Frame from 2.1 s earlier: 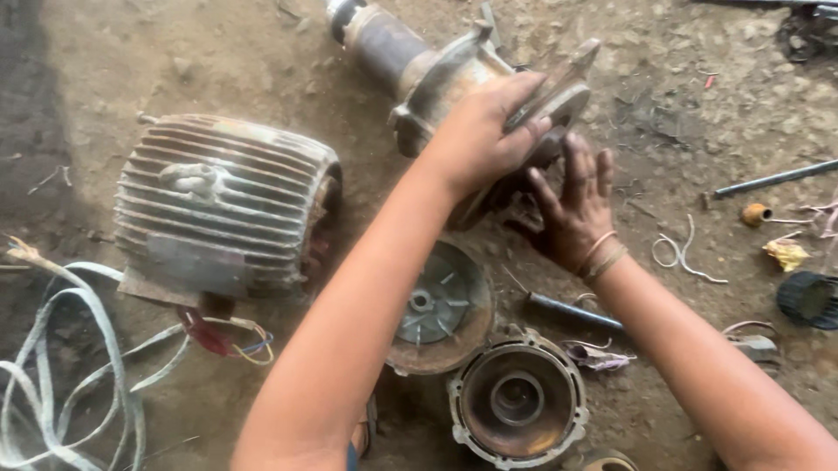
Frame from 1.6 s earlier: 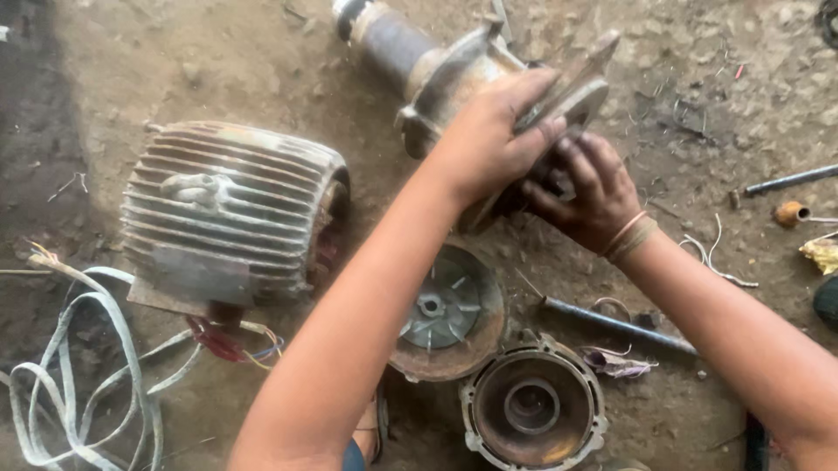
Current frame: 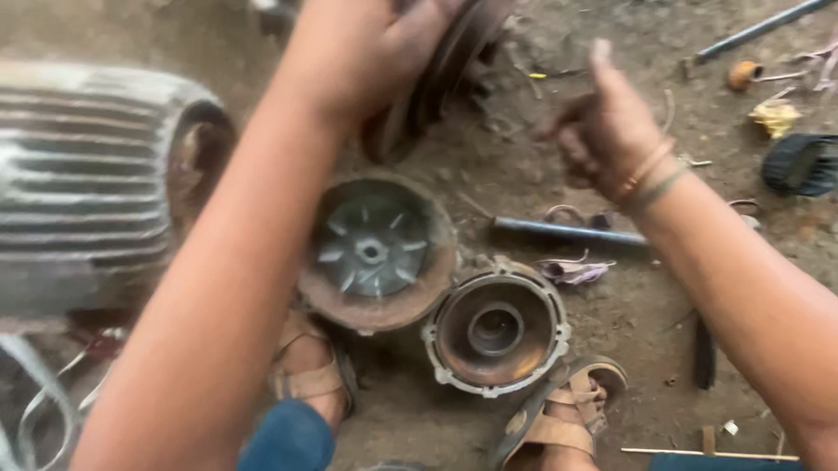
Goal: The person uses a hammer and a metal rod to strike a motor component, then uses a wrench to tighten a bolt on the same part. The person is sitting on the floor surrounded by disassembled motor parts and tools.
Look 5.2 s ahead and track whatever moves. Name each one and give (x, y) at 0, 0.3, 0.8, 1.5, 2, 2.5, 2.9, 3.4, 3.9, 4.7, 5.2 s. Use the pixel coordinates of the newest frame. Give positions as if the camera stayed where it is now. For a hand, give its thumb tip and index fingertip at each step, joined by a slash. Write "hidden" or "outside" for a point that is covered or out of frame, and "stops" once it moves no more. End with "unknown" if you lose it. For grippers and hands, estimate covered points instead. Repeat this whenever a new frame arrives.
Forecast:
motor rotor assembly with rusty pump housing and impeller: (393, 52) (403, 47) (377, 6) outside outside outside (386, 5) outside outside stops
small dark metal nut: hidden hidden hidden (489, 86) (489, 88) (478, 97) (465, 95) (464, 95) (488, 91) stops
left hand: outside/(435, 3) outside outside (457, 70)/outside (461, 70)/outside (439, 79)/outside (407, 82)/outside (434, 77)/outside (455, 74)/outside (463, 71)/outside (463, 68)/outside
right hand: (596, 53)/(558, 127) (629, 177)/(638, 178) (591, 180)/(588, 168) (484, 110)/(494, 76) (499, 116)/(505, 78) (480, 123)/(494, 84) (472, 124)/(479, 86) (488, 86)/(469, 122) (487, 113)/(500, 88) (500, 87)/(487, 92) (512, 62)/(495, 115)

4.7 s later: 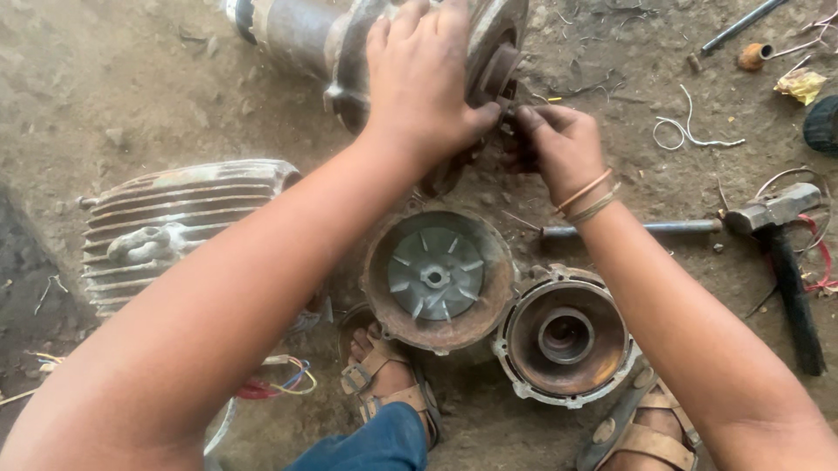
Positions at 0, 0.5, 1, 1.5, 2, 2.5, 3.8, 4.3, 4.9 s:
left hand: (490, 105)/outside (489, 103)/(453, 12) (493, 101)/outside (493, 104)/(459, 7) (492, 102)/outside (492, 102)/outside (496, 102)/(461, 7) unknown
right hand: (523, 112)/(513, 119) (529, 90)/(523, 137) (519, 107)/(525, 108) (525, 130)/(526, 109) (520, 126)/(524, 107) (518, 125)/(526, 112) (521, 114)/(518, 113) (514, 129)/(519, 101) (522, 129)/(519, 97)

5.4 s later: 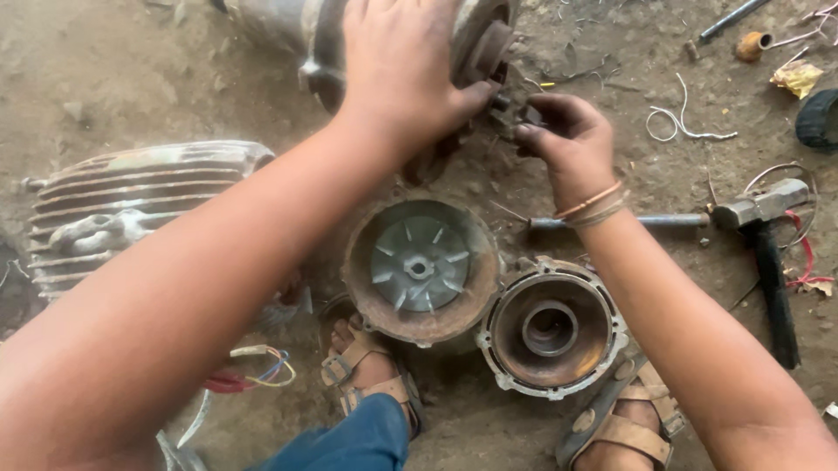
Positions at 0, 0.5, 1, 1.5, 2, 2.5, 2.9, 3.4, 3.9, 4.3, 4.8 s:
small dark metal nut: (516, 114) (508, 107) (509, 95) (510, 96) (509, 104) (511, 99) (513, 99) (509, 102) (513, 106) (517, 108) hidden
left hand: (486, 85)/outside (480, 85)/outside (488, 80)/outside (490, 82)/outside (487, 80)/outside (487, 83)/outside (486, 80)/outside (486, 8)/outside (488, 5)/outside (487, 7)/outside (481, 110)/(496, 36)
right hand: (525, 129)/(534, 96) (511, 121)/(514, 89) (508, 106)/(515, 83) (522, 89)/(512, 95) (525, 66)/(517, 104) (509, 88)/(532, 110) (502, 110)/(534, 105) (506, 135)/(535, 102) (506, 122)/(535, 105) (509, 85)/(516, 119) (507, 91)/(524, 88)

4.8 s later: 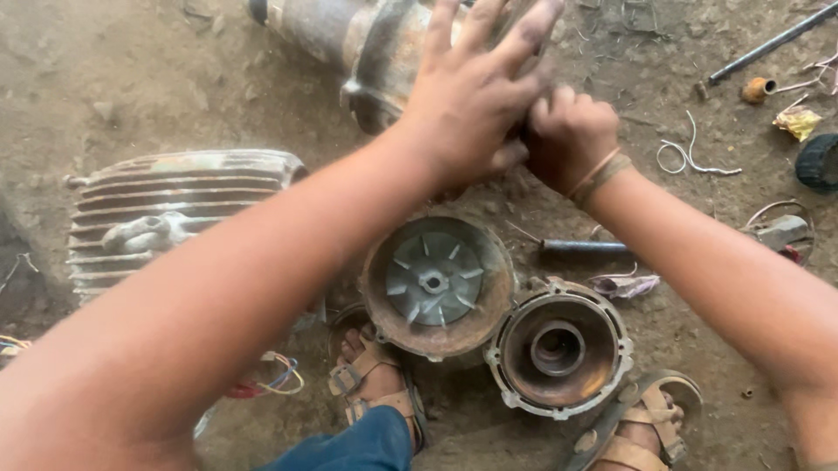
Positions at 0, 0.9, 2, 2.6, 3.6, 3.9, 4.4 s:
left hand: (508, 137)/(528, 70) (497, 133)/(524, 80) (503, 130)/(522, 84) (490, 135)/(518, 92) (495, 132)/(523, 81) (502, 126)/(527, 81) (481, 150)/(517, 83)
right hand: (527, 118)/(544, 117) (514, 135)/(525, 135) (505, 138)/(516, 138) (507, 133)/(517, 133) (511, 125)/(525, 132) (480, 123)/(488, 135) (505, 127)/(511, 135)

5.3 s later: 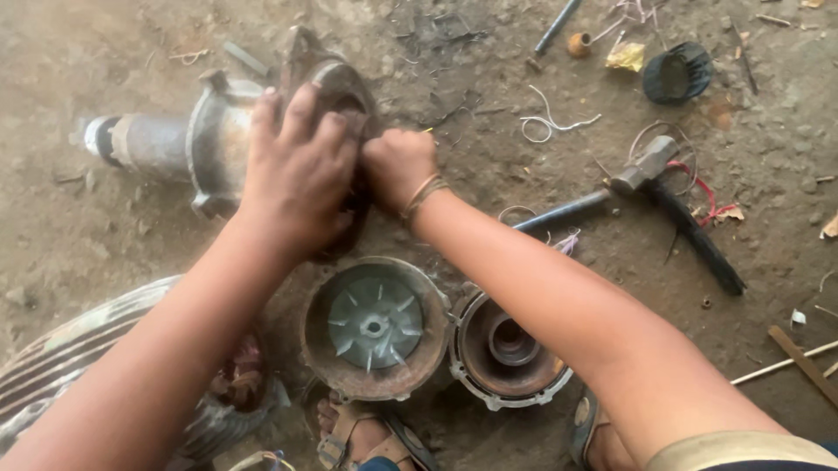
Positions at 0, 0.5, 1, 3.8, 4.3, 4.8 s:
right hand: (366, 162)/(375, 163) (356, 172)/(357, 155) (393, 197)/(393, 187) outside outside outside

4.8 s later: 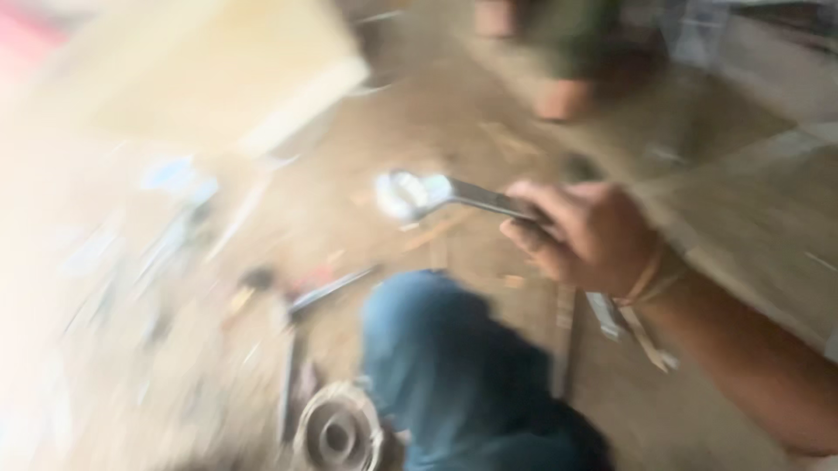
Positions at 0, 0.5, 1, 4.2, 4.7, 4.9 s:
chrome ring wrench: (530, 212) (192, 441) outside (196, 392) outside outside
left hand: (254, 467)/(248, 437) outside outside outside outside outside
right hand: (515, 226)/(519, 209) (190, 448)/(223, 435) outside (176, 388)/(183, 392) outside/(264, 457) outside/(261, 464)

